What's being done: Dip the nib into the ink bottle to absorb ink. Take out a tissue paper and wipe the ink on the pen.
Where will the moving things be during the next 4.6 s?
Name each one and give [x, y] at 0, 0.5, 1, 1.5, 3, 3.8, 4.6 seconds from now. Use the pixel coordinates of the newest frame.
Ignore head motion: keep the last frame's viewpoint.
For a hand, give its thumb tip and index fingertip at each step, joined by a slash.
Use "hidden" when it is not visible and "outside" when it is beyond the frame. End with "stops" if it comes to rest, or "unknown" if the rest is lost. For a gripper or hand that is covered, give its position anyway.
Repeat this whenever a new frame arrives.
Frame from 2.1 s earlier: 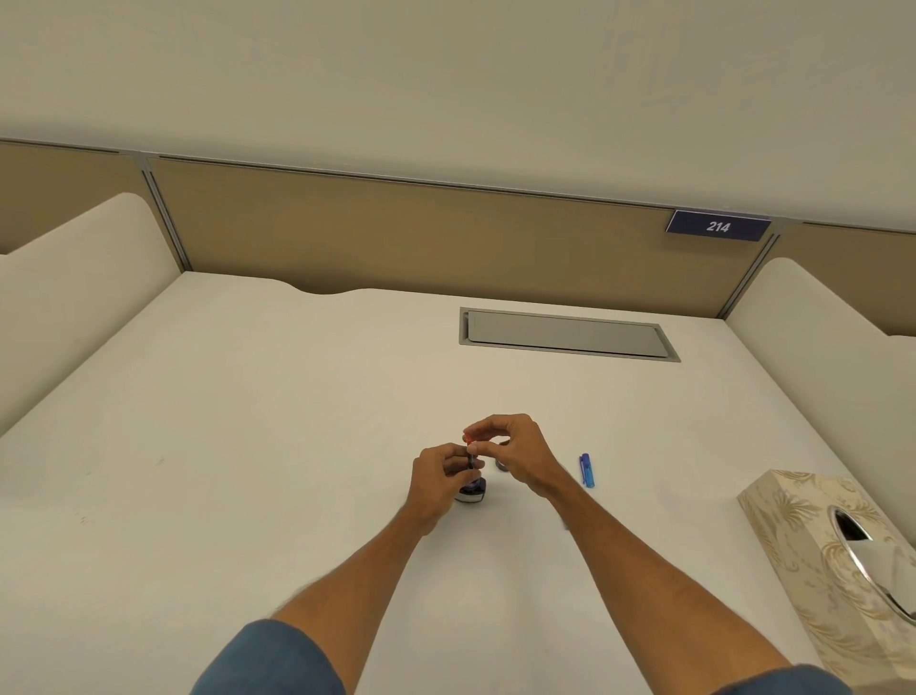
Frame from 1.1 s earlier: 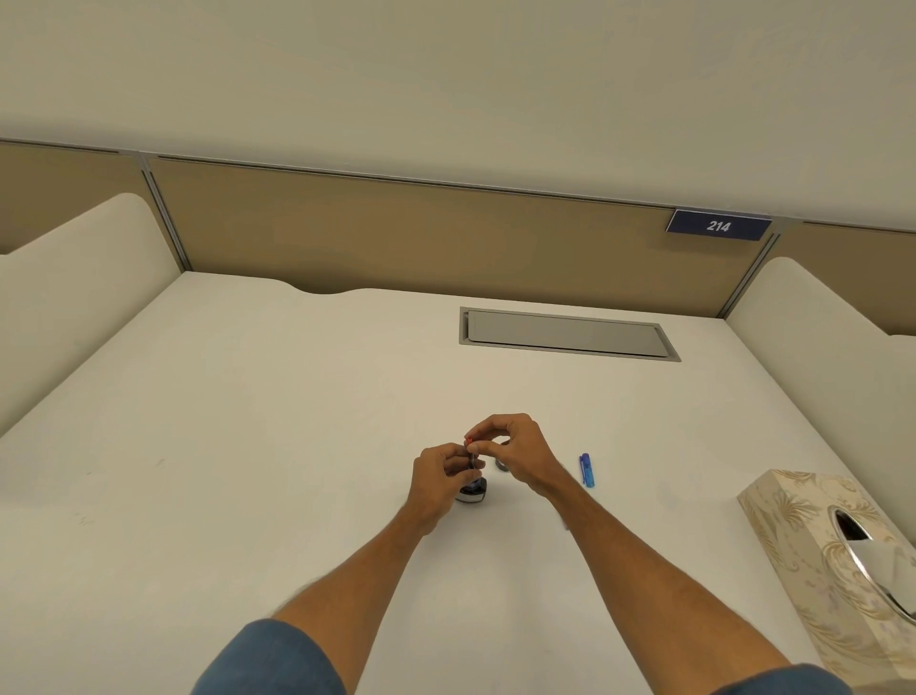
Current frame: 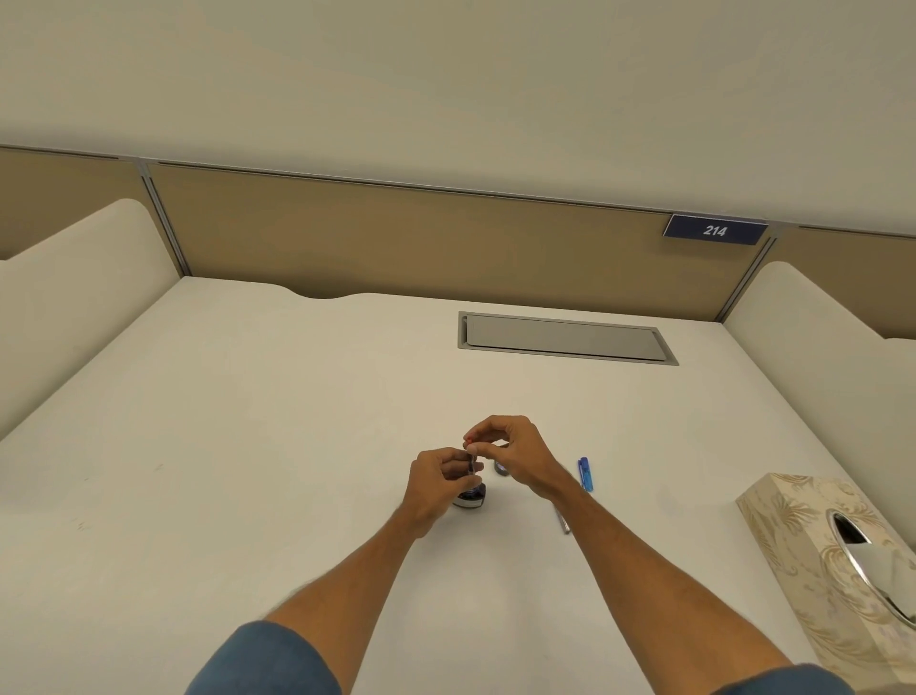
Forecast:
blue fountain pen nib section with ink converter: [471, 461] [471, 425] [467, 377] [459, 375] [764, 524] [763, 515] [690, 454]
white tissue paper: hidden hidden hidden hidden hidden [888, 533] [721, 466]
left hand: [478, 481]/[477, 461] [477, 436]/[473, 417] [448, 386]/[454, 393] [458, 367]/[467, 372] [767, 512]/[769, 522] [767, 501]/[772, 510] [689, 445]/[697, 449]
right hand: [471, 448]/[468, 442] [482, 397]/[474, 390] [499, 373]/[498, 368] [483, 401]/[483, 393] [859, 550]/[856, 529] outside [764, 441]/[751, 431]

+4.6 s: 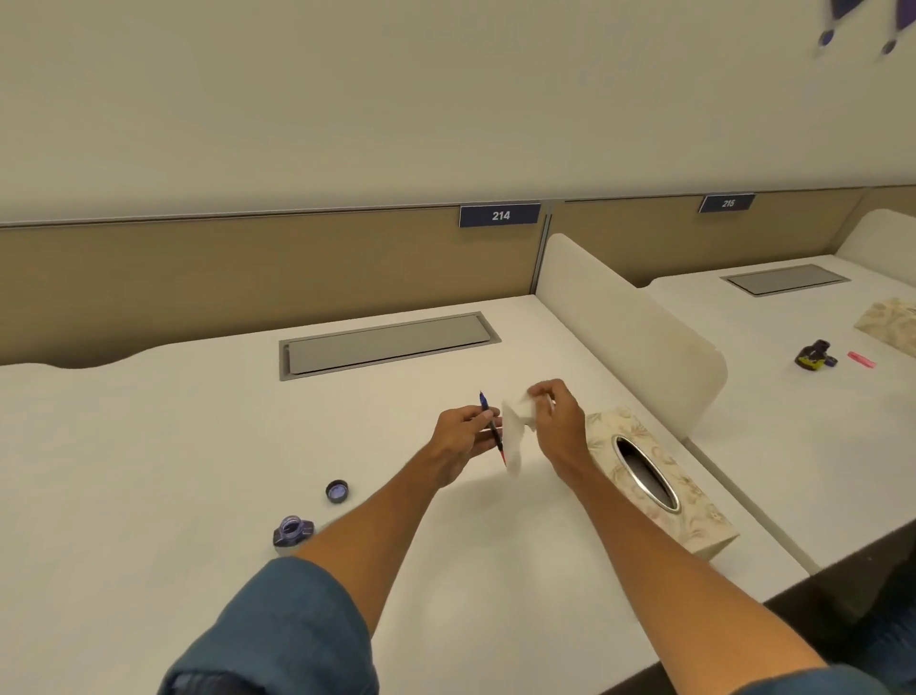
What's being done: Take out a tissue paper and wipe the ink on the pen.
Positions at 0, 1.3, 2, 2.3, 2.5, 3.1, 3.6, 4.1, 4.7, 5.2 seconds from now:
blue fountain pen nib section with ink converter: [492, 427] [313, 439] [304, 416] [302, 421] [299, 422] hidden hidden [300, 419] hidden hidden
white tissue paper: [515, 430] [323, 439] [302, 431] [294, 423] [293, 420] [292, 423] [290, 426] [277, 435] [291, 425] [287, 427]
left hand: [488, 419]/[499, 419] [310, 425]/[315, 427] [298, 425]/[300, 417] [277, 426]/[256, 415] [265, 424]/[271, 407] [272, 419]/[267, 411] [270, 420]/[265, 413] [258, 425]/[248, 421] [283, 437]/[268, 410] [273, 426]/[267, 417]
right hand: [542, 398]/[531, 392] [330, 405]/[338, 408] [305, 429]/[313, 425] [303, 435]/[316, 431] [301, 438]/[311, 432] [297, 450]/[303, 432] [302, 450]/[304, 438] [305, 432]/[307, 428] [307, 453]/[309, 437] [307, 446]/[310, 440]

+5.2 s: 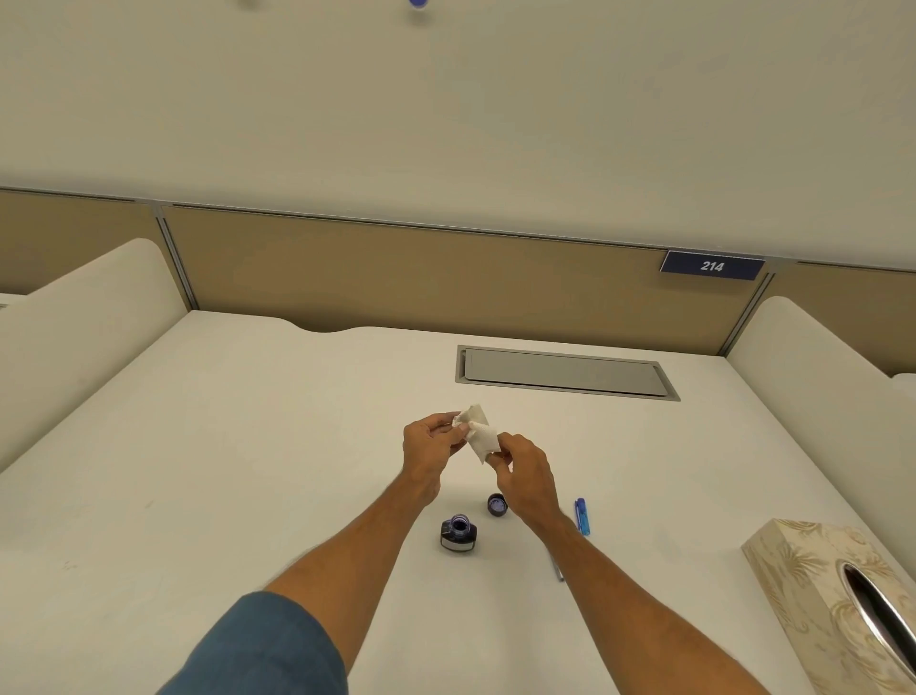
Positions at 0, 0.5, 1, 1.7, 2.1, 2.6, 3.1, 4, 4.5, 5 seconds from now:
white tissue paper: [478, 431] [474, 431] [467, 425] [469, 426] [477, 429] [474, 435] [468, 439] [466, 431] [460, 432] [468, 443]
left hand: [469, 427]/[463, 417] [464, 432]/[457, 422] [456, 428]/[447, 418] [459, 433]/[456, 421] [473, 424]/[466, 418] [470, 429]/[462, 425] [462, 436]/[453, 426] [466, 427]/[457, 421] [452, 428]/[443, 420] [462, 437]/[460, 420]
right hand: [491, 454]/[493, 450] [486, 458]/[491, 451] [495, 454]/[494, 452] [488, 451]/[491, 449] [487, 455]/[494, 452] [479, 462]/[485, 459] [483, 462]/[482, 459] [483, 455]/[484, 451] [486, 464]/[480, 464] [492, 453]/[490, 452]

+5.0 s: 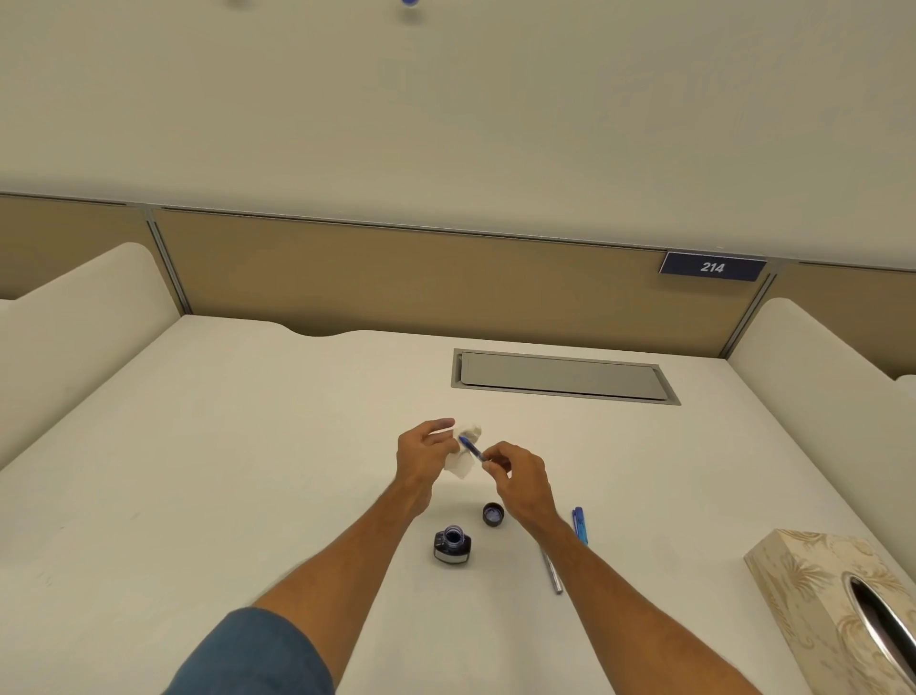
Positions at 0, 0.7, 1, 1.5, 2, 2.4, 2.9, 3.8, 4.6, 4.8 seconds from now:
blue fountain pen nib section with ink converter: [475, 451] [479, 461] [480, 466] [499, 481] [493, 483] [473, 441] [464, 440] [471, 448] stops
silvery translucent pen barrel: [552, 570] [552, 570] [552, 570] [552, 570] [545, 552] [496, 505] [481, 487] stops
white tissue paper: [462, 451] [472, 436] [475, 437] [499, 448] [491, 449] [468, 407] [458, 408] [469, 426] stops
left hand: [455, 446]/[454, 428] [468, 439]/[465, 426] [474, 439]/[467, 431] [498, 450]/[488, 444] [489, 449]/[480, 445] [467, 408]/[457, 405] [457, 407]/[447, 404] [466, 423]/[457, 421] stops
right hand: [487, 462]/[484, 461] [477, 460]/[479, 456] [473, 468]/[479, 463] [535, 527]/[541, 515] [546, 539]/[543, 528] [488, 489]/[490, 479] [476, 470]/[477, 459] [473, 471]/[476, 455] [477, 463]/[472, 456] [474, 472]/[478, 459]

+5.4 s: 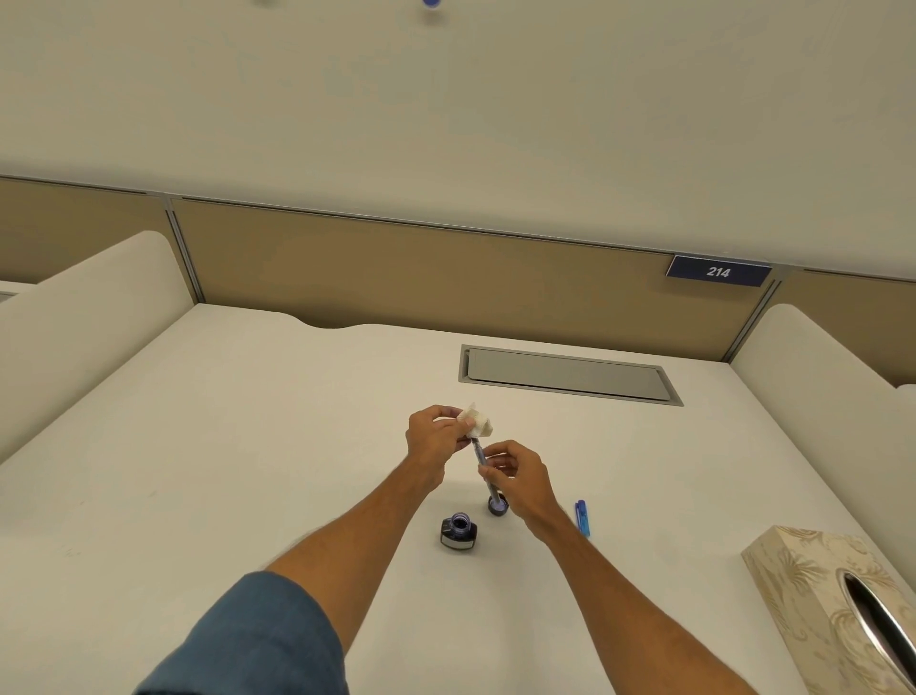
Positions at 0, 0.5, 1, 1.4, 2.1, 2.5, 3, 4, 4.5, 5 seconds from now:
blue fountain pen nib section with ink converter: [475, 443] [475, 444] [473, 443] [479, 446] [481, 444] [482, 446] [483, 446] [482, 446] [489, 450] [508, 461]
silvery translucent pen barrel: [488, 474] [487, 475] [484, 475] [490, 478] [492, 476] [493, 477] [493, 477] [491, 478] [498, 482] [518, 497]
white tissue paper: [475, 423] [475, 424] [473, 423] [478, 425] [480, 423] [482, 424] [485, 424] [483, 427] [491, 429] [510, 437]
left hand: [473, 421]/[464, 417] [473, 422]/[464, 419] [472, 423]/[463, 419] [475, 426]/[467, 422] [478, 423]/[470, 418] [480, 425]/[471, 420] [482, 425]/[474, 420] [480, 427]/[472, 421] [489, 430]/[481, 423] [505, 439]/[499, 430]
right hand: [481, 467]/[482, 456] [484, 467]/[484, 461] [487, 464]/[481, 459] [488, 467]/[482, 457] [482, 465]/[485, 454] [484, 465]/[485, 454] [480, 467]/[489, 456] [479, 471]/[486, 460] [489, 469]/[491, 463] [515, 481]/[508, 476]

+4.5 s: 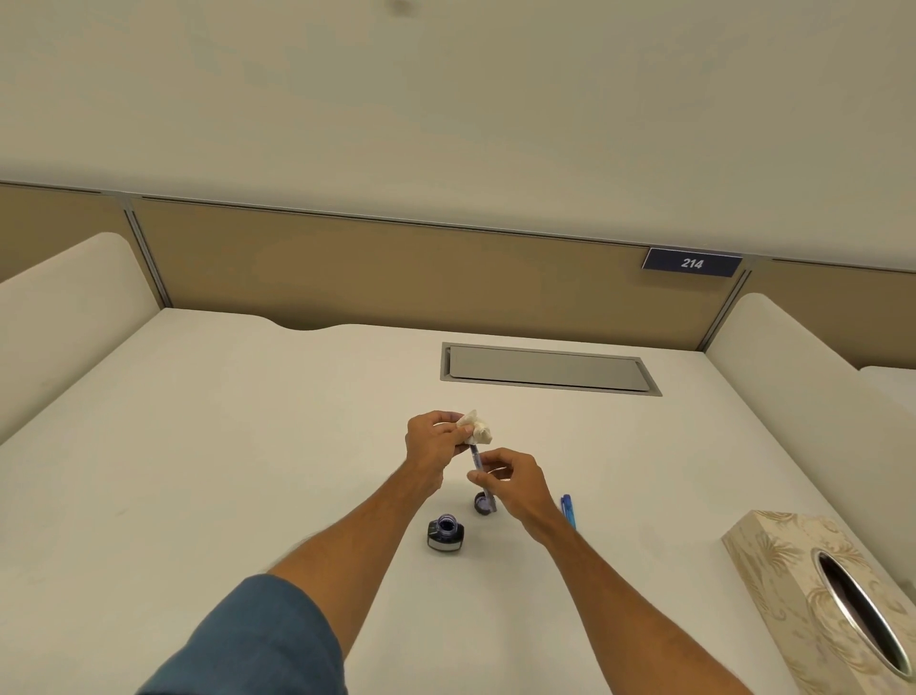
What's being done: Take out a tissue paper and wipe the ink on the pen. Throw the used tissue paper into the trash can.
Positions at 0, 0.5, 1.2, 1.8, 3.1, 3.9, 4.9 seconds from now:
blue fountain pen nib section with ink converter: [474, 450] [493, 460] [525, 504] [527, 513] hidden hidden hidden
silvery translucent pen barrel: [484, 481] [504, 496] [530, 525] [531, 532] hidden hidden hidden
white tissue paper: [475, 428] [494, 436] [477, 453] [466, 462] [399, 467] outside outside
left hand: [473, 429]/[465, 423] [489, 438]/[483, 429] [472, 454]/[464, 448] [461, 463]/[452, 456] [393, 477]/[388, 464] outside outside
right hand: [474, 469]/[476, 462] [500, 479]/[493, 475] [533, 532]/[530, 526] [529, 538]/[536, 538] [399, 457]/[402, 453] outside outside

